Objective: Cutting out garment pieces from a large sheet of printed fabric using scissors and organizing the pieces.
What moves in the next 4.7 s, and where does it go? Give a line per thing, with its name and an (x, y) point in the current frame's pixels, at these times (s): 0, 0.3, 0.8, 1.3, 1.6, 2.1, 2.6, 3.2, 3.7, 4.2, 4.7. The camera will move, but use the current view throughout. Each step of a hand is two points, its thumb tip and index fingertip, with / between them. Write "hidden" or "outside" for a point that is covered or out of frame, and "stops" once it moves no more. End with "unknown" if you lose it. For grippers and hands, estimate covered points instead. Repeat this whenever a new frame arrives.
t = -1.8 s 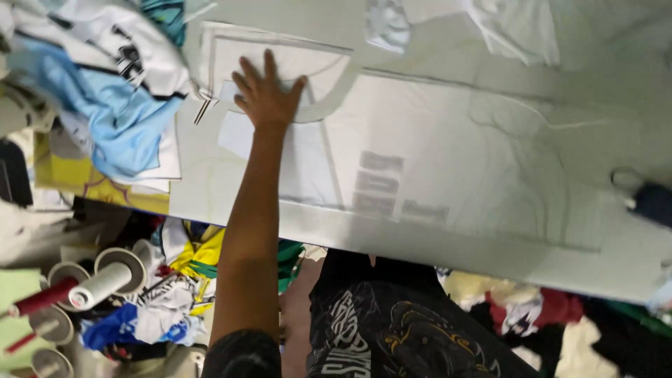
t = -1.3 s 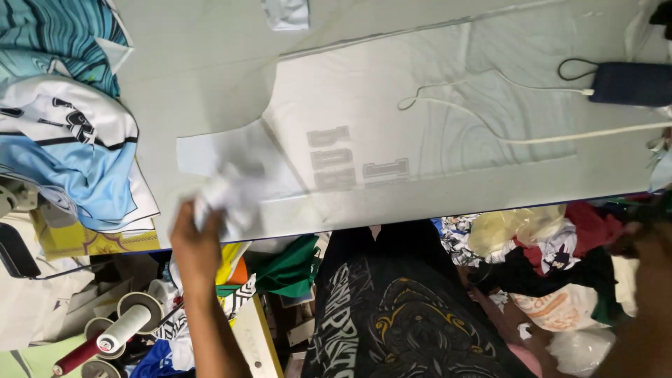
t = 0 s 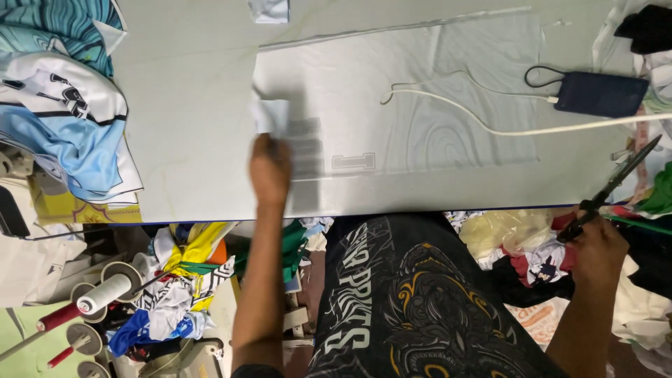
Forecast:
black-handled scissors: (601, 197) (583, 200) (545, 213) (442, 198) (431, 150) (500, 183) (486, 176) (466, 164) (461, 160) (454, 154) (444, 145)
white and blue jersey panel with lettering: (388, 105) (395, 103) (316, 109) (300, 112) (288, 117) (295, 134) stops
left hand: (284, 144)/(276, 141) (357, 124)/(332, 103) (287, 112)/(260, 84) (312, 120)/(286, 93) (380, 151)/(354, 127) (388, 178)/(360, 155) (420, 154)/(388, 131) stops
right hand: (579, 212)/(575, 212) (568, 213)/(562, 214) (530, 231)/(525, 231) (450, 226)/(446, 213) (449, 171)/(438, 163) (519, 208)/(517, 203) (502, 197)/(503, 189) (480, 192)/(495, 183) (481, 190)/(494, 182) (471, 185)/(486, 172) (461, 177)/(480, 164)

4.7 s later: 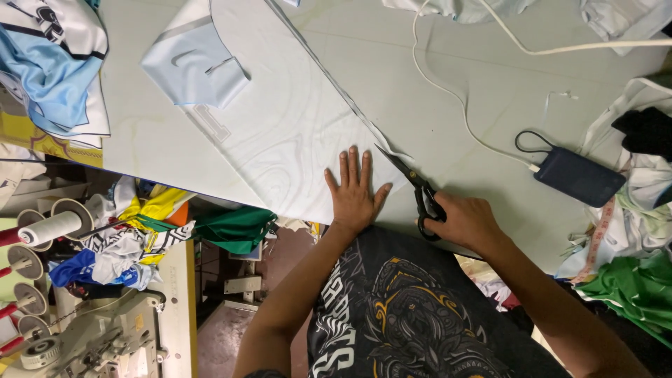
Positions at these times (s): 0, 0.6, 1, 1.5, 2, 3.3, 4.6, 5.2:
black-handled scissors: (416, 184) (407, 173) (402, 168) (395, 162) (390, 158) (376, 141) (363, 125) (351, 112)
white and blue jersey panel with lettering: (284, 116) (285, 114) (280, 110) (278, 109) (276, 108) (275, 111) (272, 106) (269, 106)
right hand: (422, 220)/(443, 212) (412, 204)/(436, 203) (403, 199)/(430, 198) (396, 191)/(420, 193) (393, 180)/(414, 185) (376, 170)/(404, 172) (361, 149)/(388, 155) (349, 141)/(374, 144)

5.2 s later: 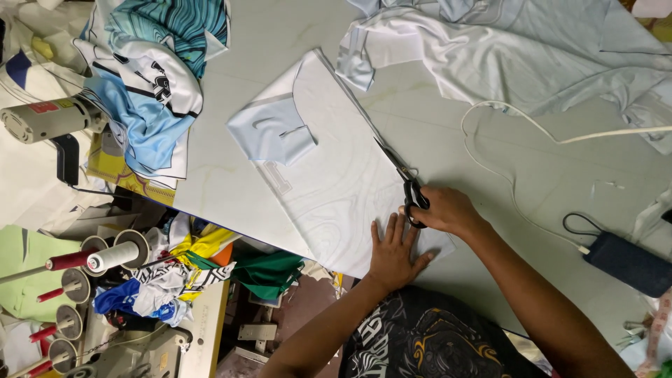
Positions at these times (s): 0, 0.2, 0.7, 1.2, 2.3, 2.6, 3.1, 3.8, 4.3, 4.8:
black-handled scissors: (408, 183) (408, 182) (403, 174) (396, 160) (384, 149) (378, 139) (368, 128) (356, 116) (350, 107) (346, 99)
left hand: (433, 256)/(417, 221) (433, 255)/(418, 220) (432, 255)/(418, 219) (432, 254)/(419, 218) (428, 251)/(417, 217) (427, 252)/(417, 218) (427, 251)/(416, 218) (425, 252)/(416, 218) (408, 238)/(406, 212) (311, 93)/(306, 69)
right hand: (406, 208)/(428, 212) (408, 206)/(427, 212) (403, 196)/(420, 202) (391, 189)/(414, 191) (377, 176)/(404, 180) (372, 166)/(397, 168) (358, 155)/(389, 160) (347, 140)/(379, 144) (340, 130)/(371, 134) (342, 123)/(363, 131)

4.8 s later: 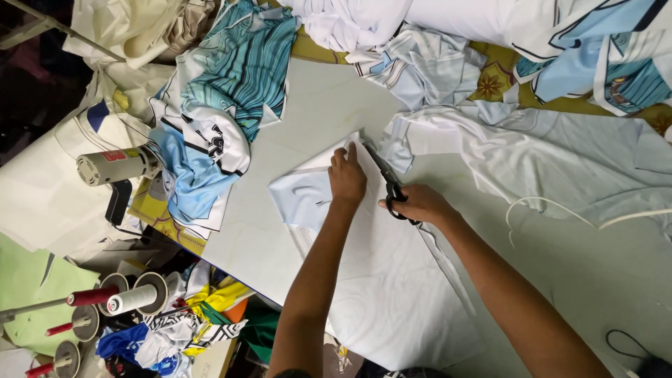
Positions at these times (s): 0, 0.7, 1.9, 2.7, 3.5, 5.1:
black-handled scissors: (390, 181) (382, 174) (440, 250) (526, 314) (550, 340) (538, 309)
white and blue jersey panel with lettering: (373, 250) (368, 244) (379, 259) (379, 259) (373, 262) (378, 265)
thin white fabric strip: (446, 268) (446, 268) (405, 203) outside hidden hidden
left hand: (353, 167)/(351, 146) (351, 155)/(351, 135) (397, 195)/(388, 172) outside (332, 337)/(331, 333) (342, 274)/(341, 268)
right hand: (383, 203)/(402, 212) (377, 197)/(396, 201) (445, 275)/(449, 275) (527, 360)/(538, 347) outside/(555, 368) outside

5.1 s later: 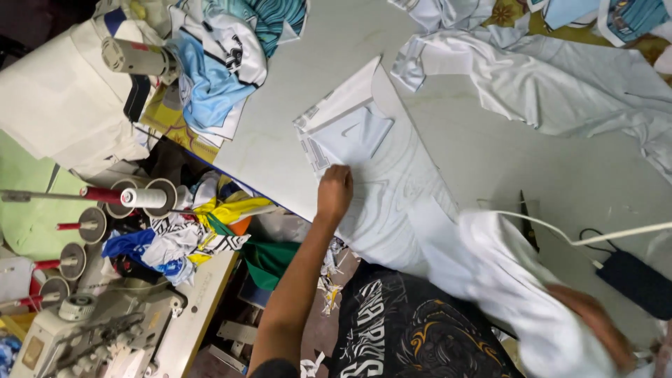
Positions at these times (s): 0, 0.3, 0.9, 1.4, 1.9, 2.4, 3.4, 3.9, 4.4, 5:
white and blue jersey panel with lettering: (383, 168) (386, 167) (371, 158) (377, 179) (366, 163) (387, 182) outside hidden hidden hidden
plain white jersey panel: (504, 273) (529, 315) (510, 267) stops
pale blue and white fabric with black outlines: (446, 13) (446, 13) (446, 13) (446, 13) (446, 13) (446, 13) (446, 13) (446, 13) (446, 13) outside
left hand: (349, 176)/(349, 170) (352, 149)/(352, 144) (309, 39)/(308, 38) (337, 130)/(331, 113) (346, 124)/(353, 112) (379, 192)/(373, 158) (432, 172)/(424, 149) (441, 171)/(428, 150) (419, 89)/(420, 81) outside
right hand: (533, 313)/(552, 325) (533, 297)/(544, 284) (459, 258)/(464, 236) (430, 229)/(432, 217) (435, 229)/(433, 215) (441, 246)/(440, 229) outside unknown

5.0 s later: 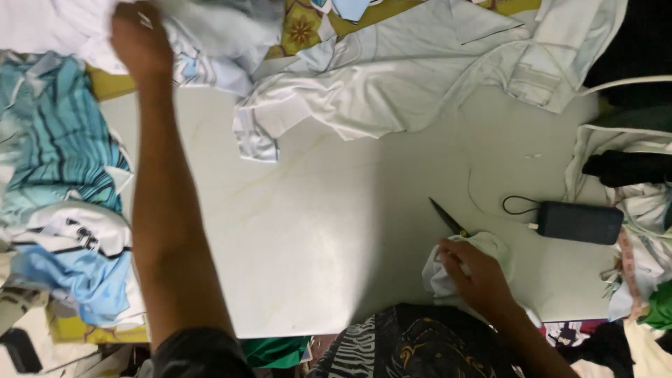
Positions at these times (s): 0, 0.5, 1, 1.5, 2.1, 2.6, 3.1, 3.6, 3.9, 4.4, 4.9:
plain white jersey panel: (467, 268) (467, 268) (467, 268) (467, 268) (491, 262) (497, 278) stops
pale blue and white fabric with black outlines: (215, 37) outside outside outside (279, 322) outside (194, 369) (199, 303) (178, 316) outside outside
long wrinkled white and pale blue fabric: (383, 79) (383, 79) (383, 79) (383, 79) (383, 79) (383, 79) (389, 70) (336, 62) (358, 62) stops
left hand: (140, 3)/(147, 15) (212, 271)/(221, 259) (302, 358)/(296, 344) (216, 347)/(219, 353) (229, 318)/(225, 320) outside unknown
right hand: (446, 258)/(440, 242) (372, 303)/(356, 289) (341, 339)/(320, 330) (357, 282)/(352, 263) (470, 226)/(463, 208) (353, 221)/(341, 205) (322, 71)/(311, 57) (332, 48)/(316, 15) (309, 145)/(321, 152) (308, 272)/(322, 275) (297, 336)/(279, 313)

